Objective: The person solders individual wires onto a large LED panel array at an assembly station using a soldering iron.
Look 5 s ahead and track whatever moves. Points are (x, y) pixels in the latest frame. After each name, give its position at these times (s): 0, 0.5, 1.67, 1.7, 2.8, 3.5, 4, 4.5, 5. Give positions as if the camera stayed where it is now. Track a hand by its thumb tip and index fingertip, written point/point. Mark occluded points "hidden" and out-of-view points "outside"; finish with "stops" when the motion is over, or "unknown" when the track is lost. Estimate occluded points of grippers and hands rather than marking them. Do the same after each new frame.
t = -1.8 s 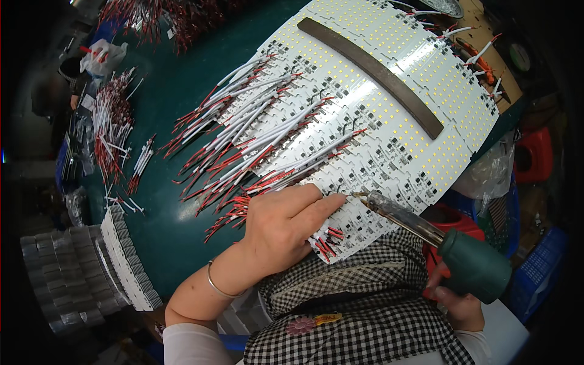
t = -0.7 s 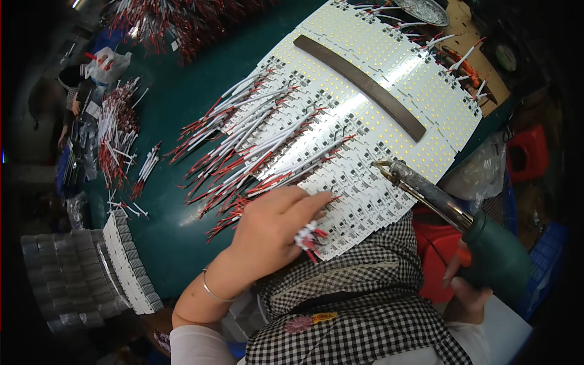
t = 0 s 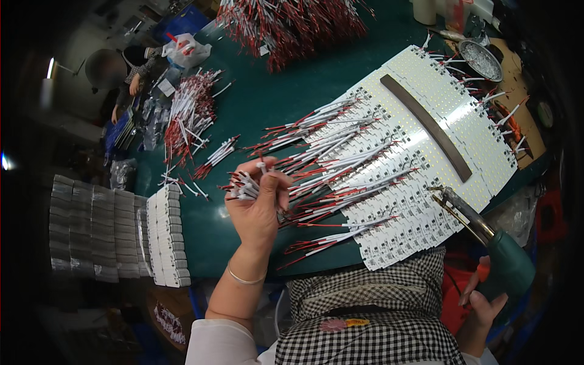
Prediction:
green soldering gun: (499, 246) (497, 256) (472, 264) (473, 264) (479, 274) (459, 284) (509, 277) (499, 263) (486, 268)
handful of white and red wires: (245, 186) (345, 249) (395, 248) (395, 248) (388, 242) (391, 251) (390, 248) (383, 235) (388, 240)
left hand: (271, 169)/(271, 159) (351, 229)/(367, 211) (382, 229)/(396, 209) (382, 229)/(396, 209) (382, 232)/(397, 211) (383, 237)/(397, 215) (381, 234)/(398, 214) (373, 218)/(400, 194) (380, 223)/(401, 206)
right hand: (474, 293)/(489, 255) (469, 302)/(487, 262) (450, 304)/(466, 269) (448, 304)/(464, 270) (456, 313)/(472, 274) (439, 321)/(450, 286) (465, 315)/(491, 280) (468, 308)/(490, 268) (458, 313)/(476, 274)

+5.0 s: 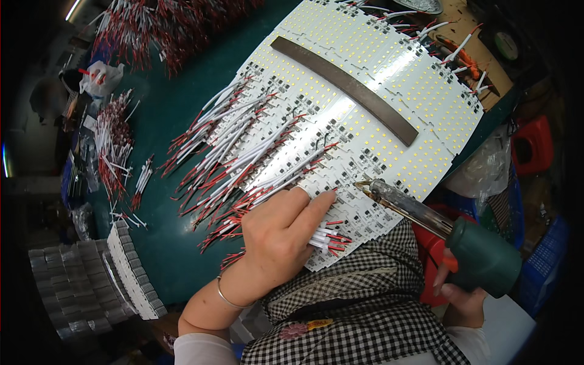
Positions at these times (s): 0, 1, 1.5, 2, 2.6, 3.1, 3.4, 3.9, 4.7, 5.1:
green soldering gun: (463, 239) (440, 239) (441, 233) (462, 227) (440, 231) (444, 229) (461, 229) (499, 190) (513, 187) (460, 226)
handful of white and red wires: (322, 238) (327, 242) (327, 241) (329, 241) (329, 242) (331, 243) (330, 244) (332, 241) (333, 240) (337, 246)
left hand: (310, 219)/(328, 195) (311, 223)/(330, 195) (312, 223)/(328, 195) (313, 221)/(330, 196) (315, 220)/(331, 196) (315, 221)/(330, 197) (315, 221)/(331, 197) (318, 220)/(333, 195) (322, 218)/(333, 198) (324, 223)/(335, 199)
right hand: (438, 296)/(452, 247) (434, 279)/(433, 247) (428, 283)/(432, 249) (437, 284)/(450, 233) (426, 286)/(431, 253) (427, 287)/(434, 249) (432, 291)/(448, 239) (470, 264)/(483, 206) (479, 252)/(495, 190) (439, 279)/(450, 239)

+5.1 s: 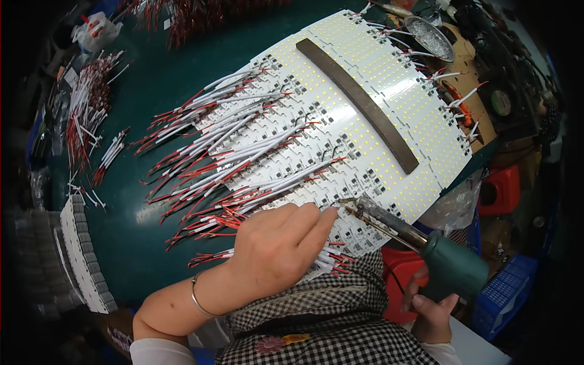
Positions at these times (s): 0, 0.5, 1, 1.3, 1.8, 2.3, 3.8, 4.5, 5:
green soldering gun: (436, 251) (443, 252) (439, 255) (448, 251) (436, 254) (457, 258) (443, 267) (523, 107) (540, 139)
handful of white and red wires: (326, 259) (327, 259) (326, 259) (326, 259) (327, 259) (326, 259) (325, 259) (317, 245) (258, 187)
right hand: (415, 297)/(425, 262) (418, 300)/(427, 269) (414, 298)/(426, 265) (421, 299)/(432, 261) (413, 300)/(430, 259) (421, 308)/(435, 262) (415, 310)/(426, 273) (503, 121)/(498, 101) (521, 171)/(523, 141)

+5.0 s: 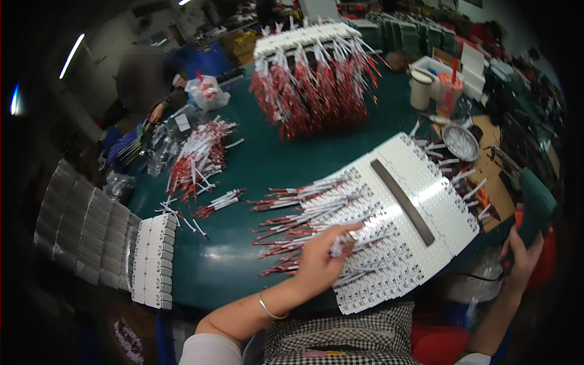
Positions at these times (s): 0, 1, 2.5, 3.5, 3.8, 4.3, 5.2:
green soldering gun: (534, 199) (466, 305) (455, 306) (461, 303) (460, 309) (449, 320) (472, 308)
handful of white and red wires: (340, 245) (365, 293) (375, 286) stops
left hand: (354, 241)/(356, 232) (356, 281)/(377, 264) (364, 278)/(383, 259) (361, 280)/(383, 261) (360, 281)/(384, 260) (369, 279)/(385, 265) (367, 282)/(386, 265)
right hand: (516, 231)/(523, 207) (443, 343)/(461, 310) (434, 344)/(451, 312) (440, 338)/(450, 315) (441, 343)/(454, 315) (432, 351)/(447, 323) (447, 340)/(462, 315)

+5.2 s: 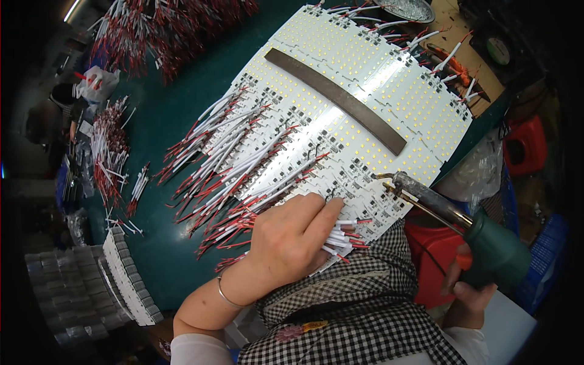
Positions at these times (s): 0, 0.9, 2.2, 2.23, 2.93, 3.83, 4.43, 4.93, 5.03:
green soldering gun: (481, 233) (470, 226) (464, 223) (462, 223) (476, 219) (476, 223) (474, 232) (450, 237) (448, 240)
handful of white and red wires: (338, 235) (330, 224) (333, 230) (334, 230) (339, 232) (342, 234) (330, 228) (326, 226) (330, 229)
left hand: (321, 227)/(337, 199) (310, 212)/(334, 183) (314, 219)/(336, 187) (315, 219)/(336, 187) (320, 214)/(336, 186) (322, 216)/(336, 186) (314, 218)/(339, 188) (317, 213)/(337, 192) (321, 213)/(338, 192)
right hand: (456, 285)/(469, 239) (452, 280)/(463, 234) (437, 281)/(453, 233) (437, 282)/(454, 233) (447, 277)/(455, 231) (446, 277)/(456, 231) (450, 286)/(463, 240) (428, 292)/(443, 250) (424, 294)/(438, 253)

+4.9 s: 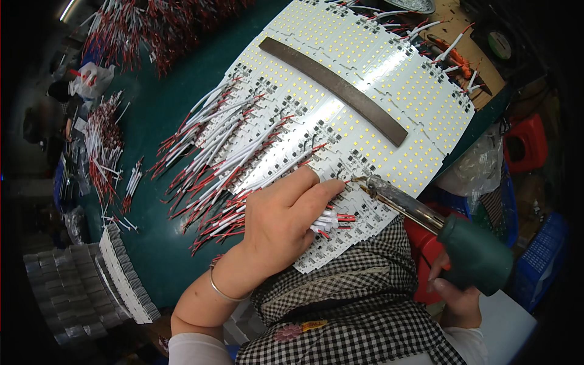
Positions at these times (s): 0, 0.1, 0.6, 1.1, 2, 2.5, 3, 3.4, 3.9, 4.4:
green soldering gun: (453, 234) (450, 237) (479, 233) (491, 219) (481, 213) (481, 212) (472, 216) (468, 214) (452, 214) (480, 211)
handful of white and red wires: (325, 221) (329, 224) (336, 228) (264, 220) (344, 200) (346, 212) stops
left hand: (316, 208)/(337, 186) (320, 208)/(337, 185) (324, 210)/(340, 185) (283, 191)/(278, 184) (320, 197)/(343, 168) (324, 201)/(343, 175) (325, 200)/(345, 171) (320, 203)/(347, 170) (321, 203)/(346, 169) (326, 198)/(346, 170)
right hand: (429, 290)/(445, 246) (426, 291)/(440, 250) (450, 289)/(477, 237) (467, 279)/(479, 229) (460, 272)/(473, 217) (460, 270)/(473, 216) (451, 272)/(462, 226) (451, 270)/(465, 220) (435, 272)/(452, 224) (455, 268)/(464, 222)

